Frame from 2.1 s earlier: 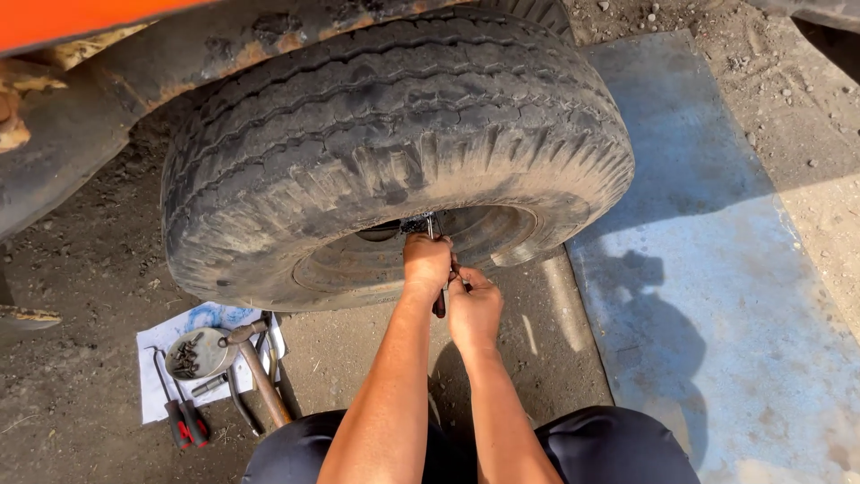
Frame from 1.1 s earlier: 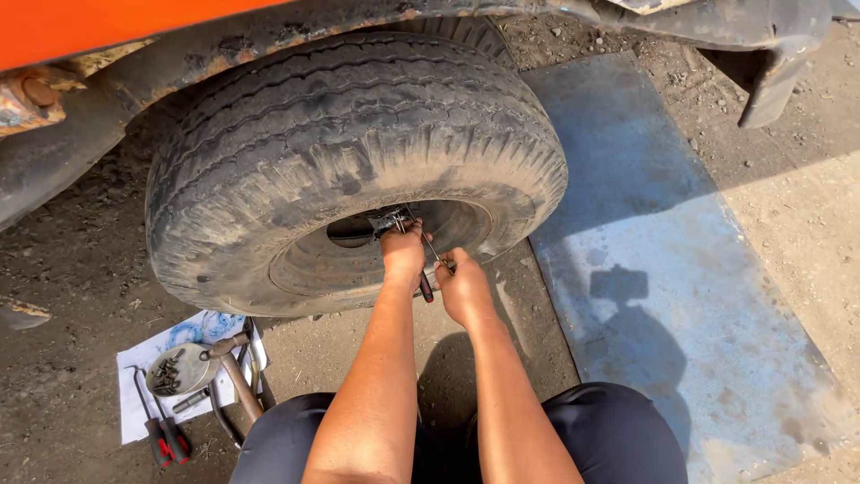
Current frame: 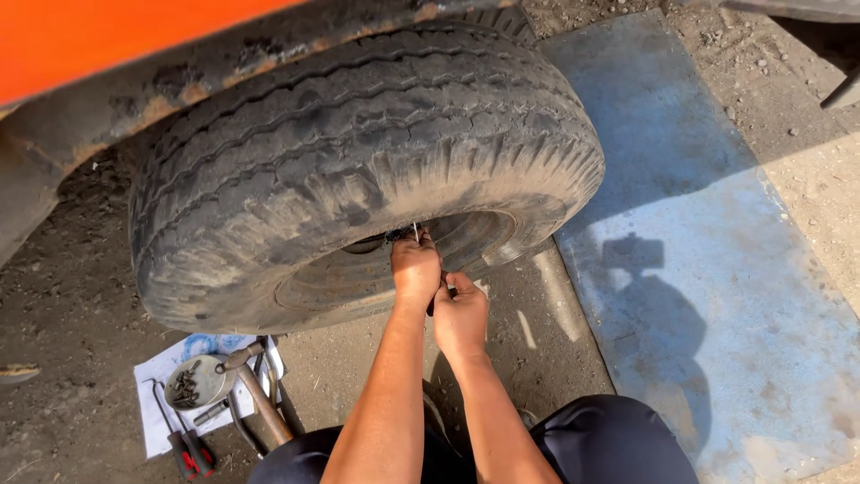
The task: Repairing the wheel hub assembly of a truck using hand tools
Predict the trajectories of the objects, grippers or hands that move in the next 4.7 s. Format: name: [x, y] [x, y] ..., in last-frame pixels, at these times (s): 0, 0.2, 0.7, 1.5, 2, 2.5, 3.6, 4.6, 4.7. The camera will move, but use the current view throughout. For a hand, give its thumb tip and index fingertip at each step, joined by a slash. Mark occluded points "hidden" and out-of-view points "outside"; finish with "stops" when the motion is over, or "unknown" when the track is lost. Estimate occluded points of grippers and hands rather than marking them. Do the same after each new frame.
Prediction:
bunch of red-and-black handled picks: [423, 269] [432, 267] [446, 262] [418, 261] [412, 259] [431, 260] [419, 267] [406, 259] [407, 261]
thin screwdriver with black-and-yellow handle: [443, 278] [451, 274] [477, 259] [442, 271] [433, 277] [456, 269] [451, 283] [435, 278] [434, 277]
left hand: [424, 238]/[432, 243] [429, 244]/[431, 248] [445, 231]/[452, 244] [423, 230]/[432, 228] [417, 227]/[423, 221] [426, 228]/[438, 230] [426, 233]/[438, 240] [419, 231]/[426, 228] [420, 229]/[427, 228]
right hand: [444, 290]/[436, 283] [450, 282]/[440, 279] [472, 261]/[468, 255] [437, 285]/[435, 266] [433, 291]/[438, 271] [454, 275]/[449, 267] [446, 299]/[445, 278] [428, 292]/[429, 274] [431, 293]/[431, 276]

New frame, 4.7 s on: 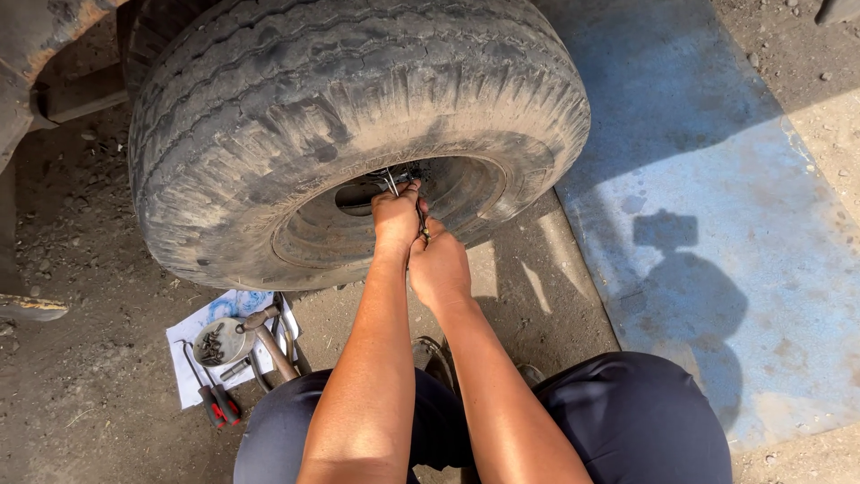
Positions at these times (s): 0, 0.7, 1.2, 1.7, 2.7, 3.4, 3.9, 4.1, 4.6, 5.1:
bunch of red-and-black handled picks: [404, 218] [405, 212] [412, 212] [409, 213] [428, 215] [398, 218] stops
thin screwdriver with black-and-yellow handle: [423, 226] [424, 223] [432, 221] [431, 221] [461, 192] [460, 172] [459, 173] [455, 173] stops
left hand: [416, 185]/[423, 185] [414, 183]/[421, 182] [418, 181]/[426, 180] [415, 181]/[423, 177] [432, 175]/[430, 168] [390, 178]/[387, 174] [400, 173]/[399, 170] [403, 175]/[406, 175] [398, 175]/[392, 170] [400, 172]/[393, 168]
right hand: [419, 240]/[421, 226] [421, 234]/[421, 217] [425, 236]/[427, 219] [429, 232]/[428, 217] [464, 201]/[457, 196] [480, 189]/[466, 173] [470, 190]/[483, 184] [461, 185]/[476, 194] [460, 185]/[467, 187] [463, 185]/[466, 194]

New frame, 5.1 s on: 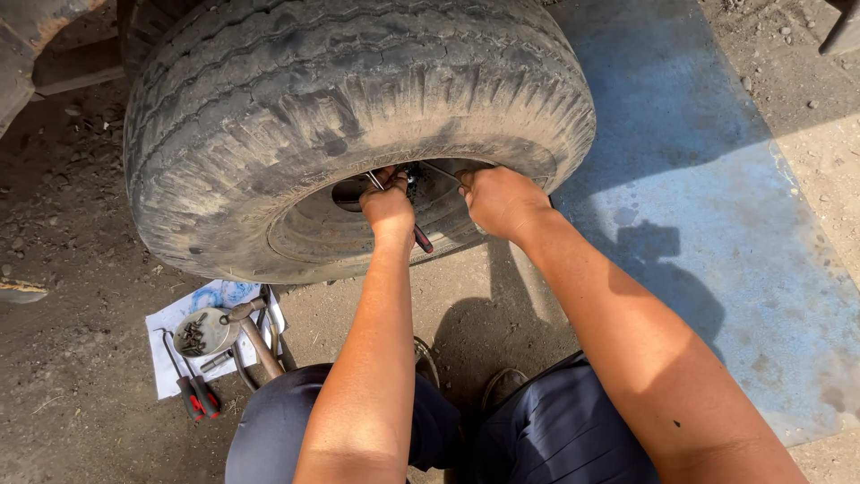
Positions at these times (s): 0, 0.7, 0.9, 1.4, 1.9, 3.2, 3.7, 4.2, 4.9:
bunch of red-and-black handled picks: [399, 212] [416, 210] [420, 207] [432, 200] [412, 227] [411, 212] stops
thin screwdriver with black-and-yellow handle: [457, 179] [454, 187] [454, 187] [464, 177] [451, 205] [435, 214] [460, 186] [434, 199] [440, 198]
left hand: [401, 171]/[395, 167] [421, 164]/[425, 163] [428, 159]/[430, 162] [434, 162]/[437, 164] [415, 184]/[425, 180] [419, 176]/[424, 172] [406, 176]/[401, 174] [404, 170]/[397, 172] [409, 175]/[400, 176]
right hand: [468, 190]/[470, 199] [468, 207]/[463, 202] [472, 211]/[465, 204] [474, 192]/[477, 191] [465, 223]/[471, 221] [436, 222]/[434, 230] [474, 196]/[481, 210] [442, 220]/[445, 213] [444, 218]/[450, 218]

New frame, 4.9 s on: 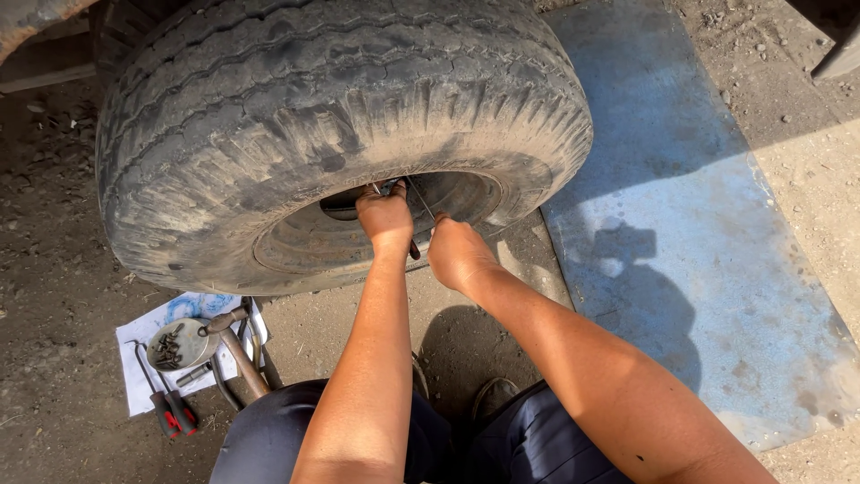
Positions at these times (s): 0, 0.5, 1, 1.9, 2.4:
bunch of red-and-black handled picks: [395, 222] [386, 226] [376, 224] stops
thin screwdriver with black-and-yellow handle: [433, 215] [452, 197] [432, 207] [445, 196] [446, 199]
left hand: [398, 187]/[389, 188] [393, 185]/[384, 183] [385, 184]/[373, 179] [385, 187]/[374, 186] [382, 187]/[372, 194]
right hand: [438, 236]/[442, 235] [468, 214]/[475, 226] [446, 237]/[450, 250] [458, 213]/[460, 227] [458, 217]/[473, 232]

